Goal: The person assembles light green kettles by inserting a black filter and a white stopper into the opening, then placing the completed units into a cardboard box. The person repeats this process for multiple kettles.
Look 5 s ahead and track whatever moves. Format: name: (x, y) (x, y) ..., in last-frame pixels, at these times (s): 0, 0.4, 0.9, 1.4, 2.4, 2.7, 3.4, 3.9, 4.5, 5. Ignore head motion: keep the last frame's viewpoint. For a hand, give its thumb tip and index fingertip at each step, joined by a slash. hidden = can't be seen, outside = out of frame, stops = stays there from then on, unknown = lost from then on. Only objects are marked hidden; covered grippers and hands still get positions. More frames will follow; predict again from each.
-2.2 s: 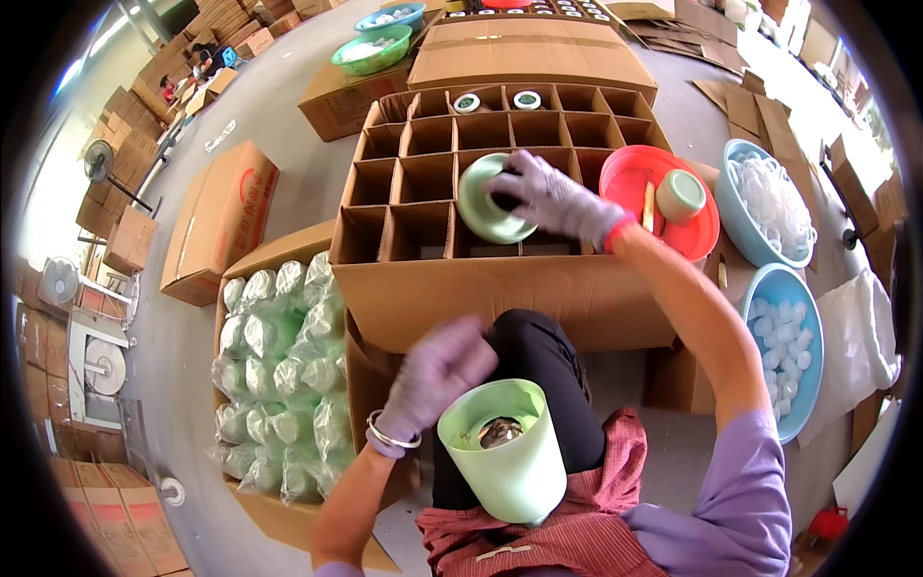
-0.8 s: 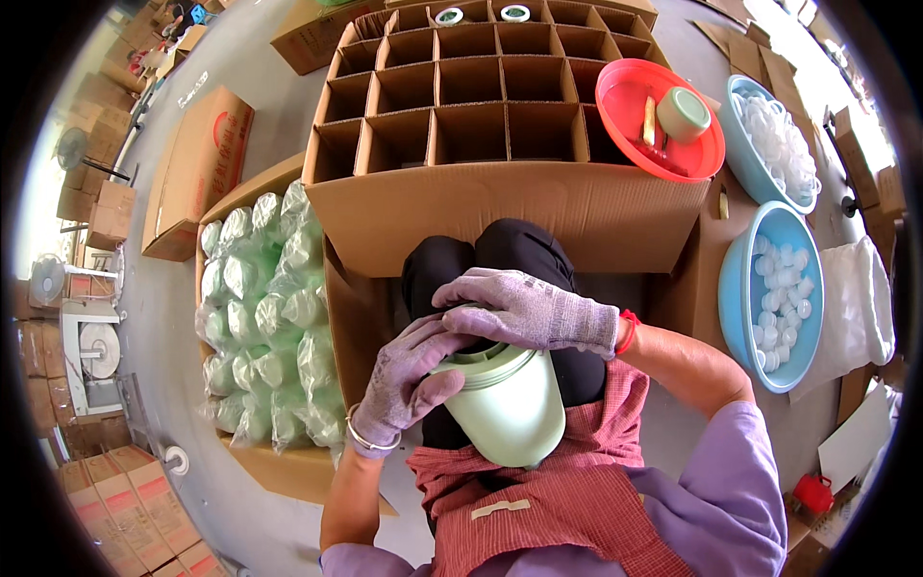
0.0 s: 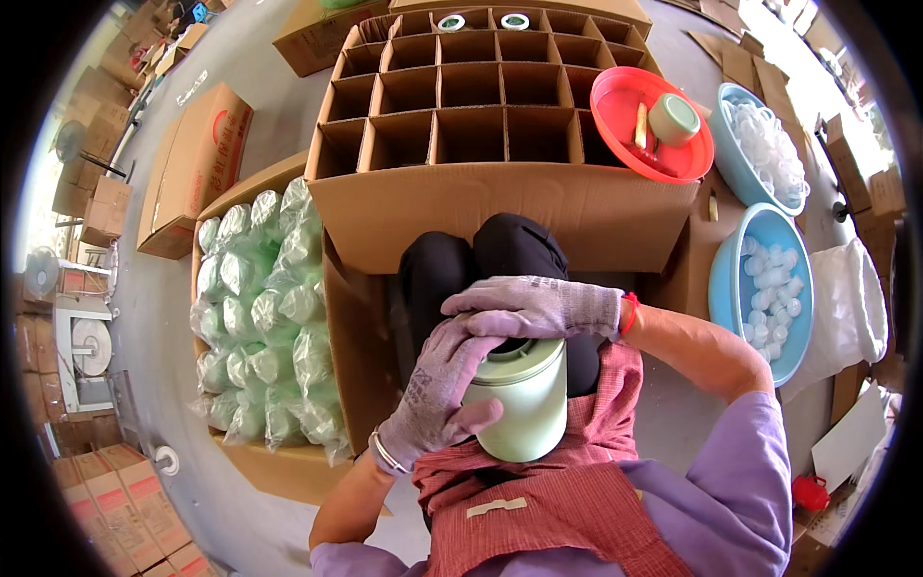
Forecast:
light green kettle body: (516, 404) (567, 395) (534, 335) (540, 281) (433, 320) (415, 323) (451, 339) (504, 371) (448, 378) (404, 287)
green base cap with black plug: (512, 351) (620, 346) (619, 297) (635, 274) (482, 285) (448, 285) (508, 314) (491, 315) hidden hidden
light green cup lid: (674, 120) (674, 120) (674, 120) (674, 120) (674, 120) (674, 120) (674, 120) (674, 120) (662, 94) (673, 107)
red-handled pronged tool: (653, 160) (653, 160) (653, 160) (653, 160) (634, 154) (646, 152) (537, 265) (626, 134) (642, 136) (642, 136)
left hand: (499, 398)/(500, 331) (523, 397)/(533, 375) (463, 316)/(482, 304) (539, 326)/(540, 294) (357, 302)/(359, 286) (360, 288)/(373, 285) (374, 319)/(381, 312) (443, 391)/(440, 339) (392, 387)/(397, 369) (367, 344)/(384, 337)
right hand: (480, 338)/(447, 307) (631, 361)/(653, 326) (622, 284)/(607, 239) (614, 205)/(567, 208) (636, 156)/(641, 144) (647, 146)/(643, 137) (531, 297)/(536, 290) (623, 145)/(634, 139) (664, 104)/(669, 104) (735, 272)/(737, 263)

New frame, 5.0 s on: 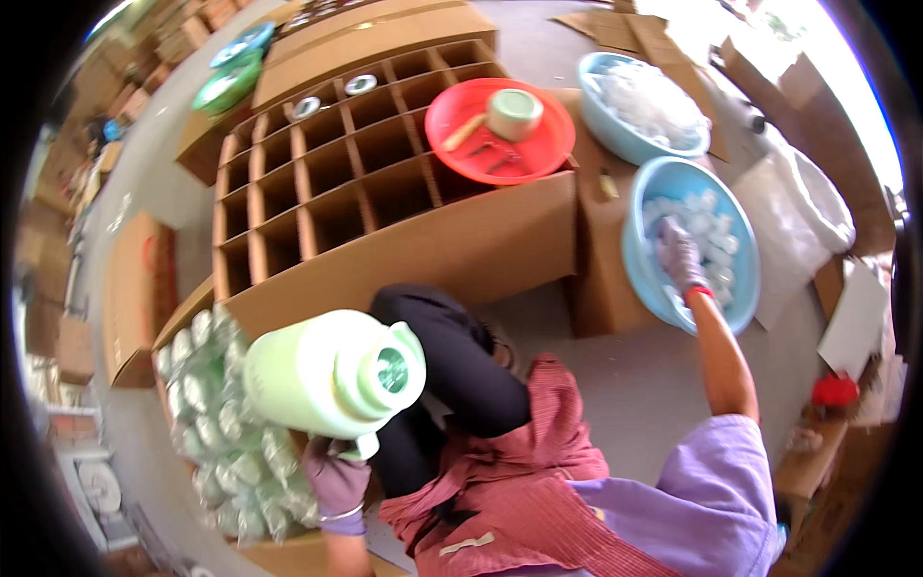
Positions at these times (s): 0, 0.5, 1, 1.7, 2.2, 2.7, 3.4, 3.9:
light green kettle body: (325, 375) (325, 358) (329, 358) (302, 344) (291, 330) (368, 377) (443, 443) (443, 443)
light green cup lid: (513, 114) (513, 114) (513, 114) (513, 114) (443, 102) (339, 256) (380, 387) (380, 387)
white stopper: hidden hidden (523, 265) (385, 294) (355, 270) hidden hidden hidden
clear plastic bag: hidden hidden hidden hidden hidden hidden (202, 402) (186, 388)
left hand: (310, 433)/(321, 424) (335, 426)/(339, 424) (344, 426)/(346, 415) (341, 412)/(334, 395) (306, 394)/(303, 386) (287, 440)/(293, 395) (221, 406)/(216, 403) (170, 389)/(170, 375)
right hand: (654, 238)/(653, 228) (658, 237)/(653, 237) (546, 253)/(534, 224) (379, 294)/(359, 258) (445, 123)/(440, 66) (349, 231)/(324, 257) (339, 331)/(345, 326) (343, 325)/(338, 326)

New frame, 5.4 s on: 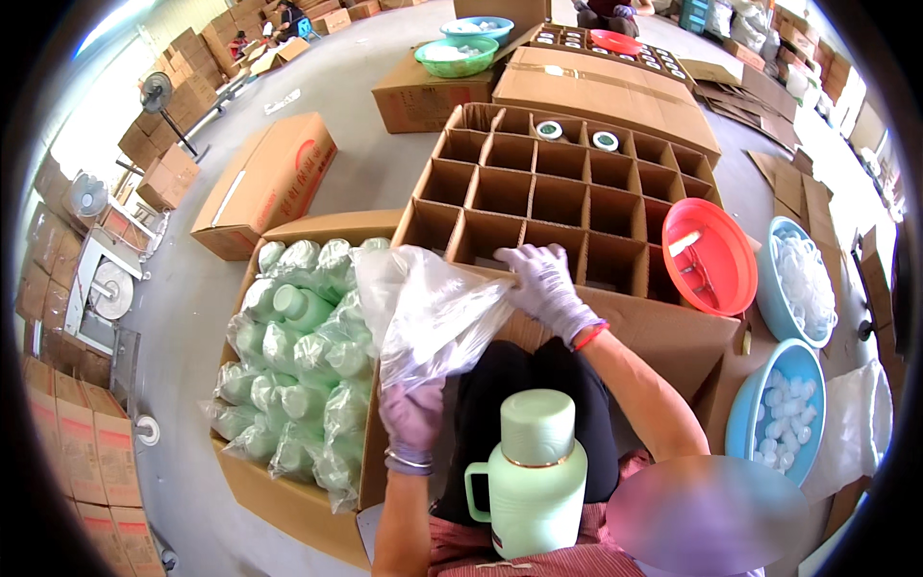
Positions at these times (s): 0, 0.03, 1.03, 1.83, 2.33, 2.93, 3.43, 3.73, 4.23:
light green kettle body: (535, 498) (535, 498) (527, 510) (299, 370) (321, 296) (314, 304) (314, 304) hidden hidden
light green cup lid: (538, 426) (538, 426) (538, 434) (243, 399) (324, 294) (325, 308) (325, 308) hidden hidden
clear plastic bag: (428, 313) (433, 315) (541, 473) (279, 378) (315, 294) (312, 299) (312, 299) hidden hidden
light green kettle body: (310, 313) (310, 313) (310, 313) (310, 313) (310, 313) (305, 325) (281, 297) (323, 289) (531, 489)
light green cup lid: (290, 301) (290, 301) (290, 301) (290, 301) (290, 301) (295, 312) (263, 264) (296, 216) (516, 422)
left hand: (424, 372)/(419, 350) (421, 376)/(422, 354) (461, 550)/(473, 534) (330, 424)/(332, 415) (346, 328)/(339, 332) (287, 329)/(285, 330) (259, 312)/(251, 303) (261, 287)/(268, 254) (477, 378)/(515, 361)
right hand: (497, 295)/(495, 257) (515, 294)/(511, 260) (583, 544)/(583, 537) (378, 335)/(366, 326) (412, 271)/(391, 249) (415, 275)/(394, 251) (411, 273)/(390, 251) (329, 273)/(328, 182) (518, 452)/(515, 395)

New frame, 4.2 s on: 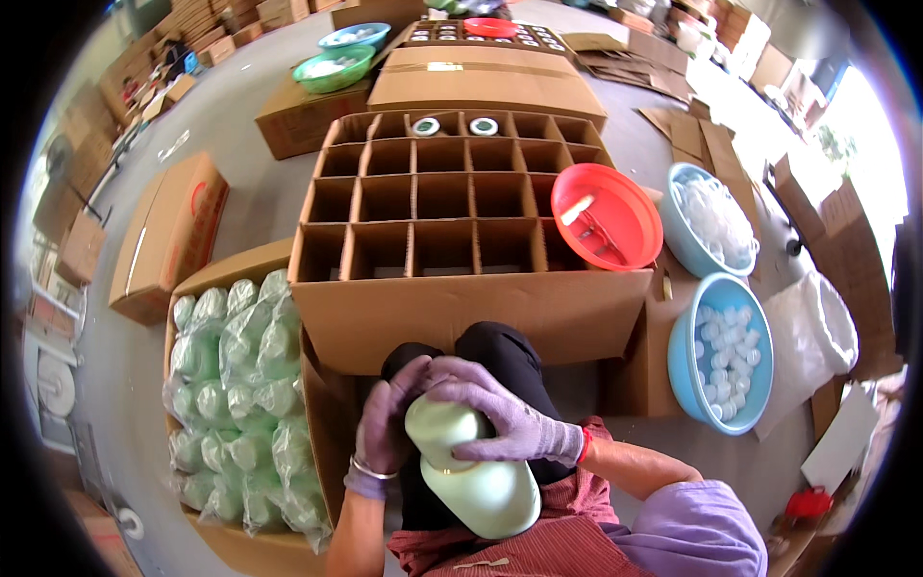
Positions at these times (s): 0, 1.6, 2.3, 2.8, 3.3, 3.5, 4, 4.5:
light green kettle body: (483, 483) (410, 366) (396, 364) (394, 383) (389, 396) (394, 394) (385, 377) (494, 385)
light green cup lid: (443, 424) (633, 217) stops
knife with pale handle: (577, 209) (526, 340) (501, 393) (493, 414) (507, 488) (507, 490) (513, 373) (608, 220)
left hand: (395, 390)/(429, 364) (445, 433)/(402, 366) (473, 419)/(462, 365) (466, 424)/(454, 383) (457, 430)/(427, 411) (462, 432)/(426, 412) (423, 417)/(347, 384) (397, 475)/(398, 417)
right hand: (456, 452)/(435, 398) (549, 330)/(521, 291) (535, 411)/(509, 380) (519, 437)/(508, 407) (493, 475)/(477, 488) (496, 484)/(467, 494) (536, 382)/(518, 373) (516, 331)/(512, 293)

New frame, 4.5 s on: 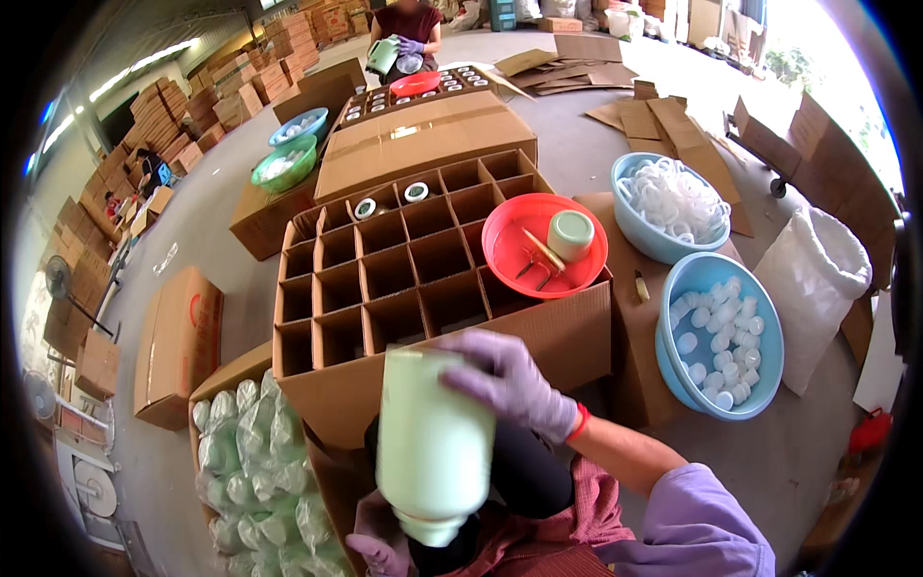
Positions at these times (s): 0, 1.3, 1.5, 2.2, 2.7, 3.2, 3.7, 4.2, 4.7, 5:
light green kettle body: (434, 440) (466, 511) (473, 516) (481, 495) (481, 495) (481, 495) (481, 495) (481, 495) (448, 565) (398, 543)
green base cap with black plug: (433, 353) (443, 469) (430, 470) (417, 359) (431, 289) stops
silver glass liner: (365, 209) (365, 209) (365, 209) (365, 209) (368, 209) (374, 210) (319, 295) (356, 405) (386, 487) (404, 527)
left hand: (370, 526)/(369, 477) (384, 502)/(386, 466) (440, 510)/(418, 446) (408, 413)/(415, 387) (362, 337)/(344, 311) (361, 336)/(342, 309) (290, 333)/(336, 301) (300, 413)/(324, 376) (400, 568)/(380, 537) (404, 565)/(384, 544)
right hand: (442, 389)/(434, 356) (501, 446)/(488, 403) (464, 473)/(445, 432) (413, 342)/(401, 327) (374, 212)/(368, 204) (384, 200)/(379, 182) (360, 282)/(333, 248) (466, 414)/(433, 382) (528, 574)/(495, 552) (429, 572)/(364, 498)

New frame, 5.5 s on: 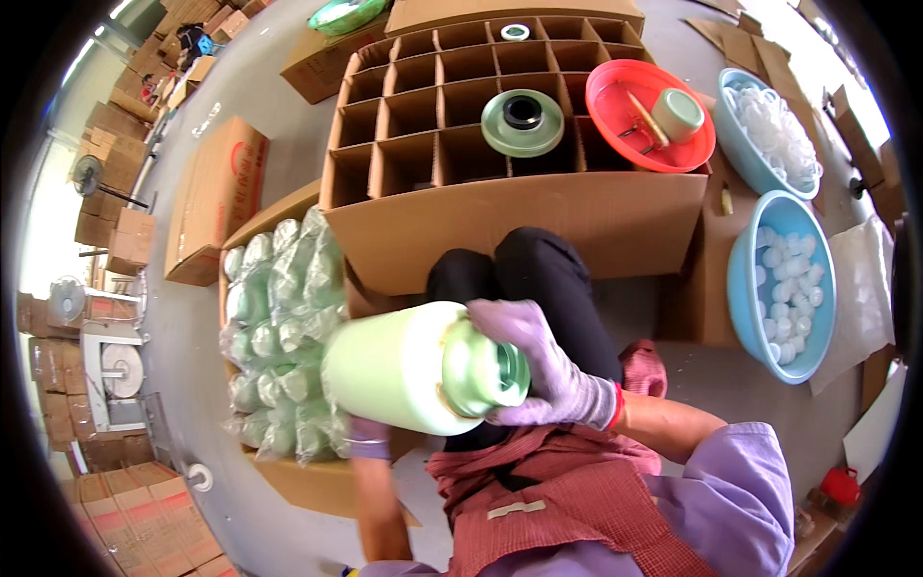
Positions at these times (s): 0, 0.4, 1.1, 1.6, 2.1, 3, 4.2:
light green kettle body: (411, 368) (512, 392) (503, 388) (503, 388) (503, 388) (556, 398) (532, 288)
green base cap with black plug: (522, 123) (506, 122) (410, 202) (422, 222) (463, 289) (581, 352) (620, 270)
left hand: (373, 382)/(364, 352) (507, 366)/(493, 344) (375, 214)/(417, 188) (369, 239)/(413, 207) (473, 346)/(458, 286) (499, 365)/(513, 350) (507, 309)/(515, 284)
right hand: (486, 419)/(478, 324) (523, 144)/(491, 125) (468, 200)/(455, 190) (473, 239)/(455, 198) (511, 239)/(514, 253) (594, 381)/(619, 327) (608, 221)/(562, 210)

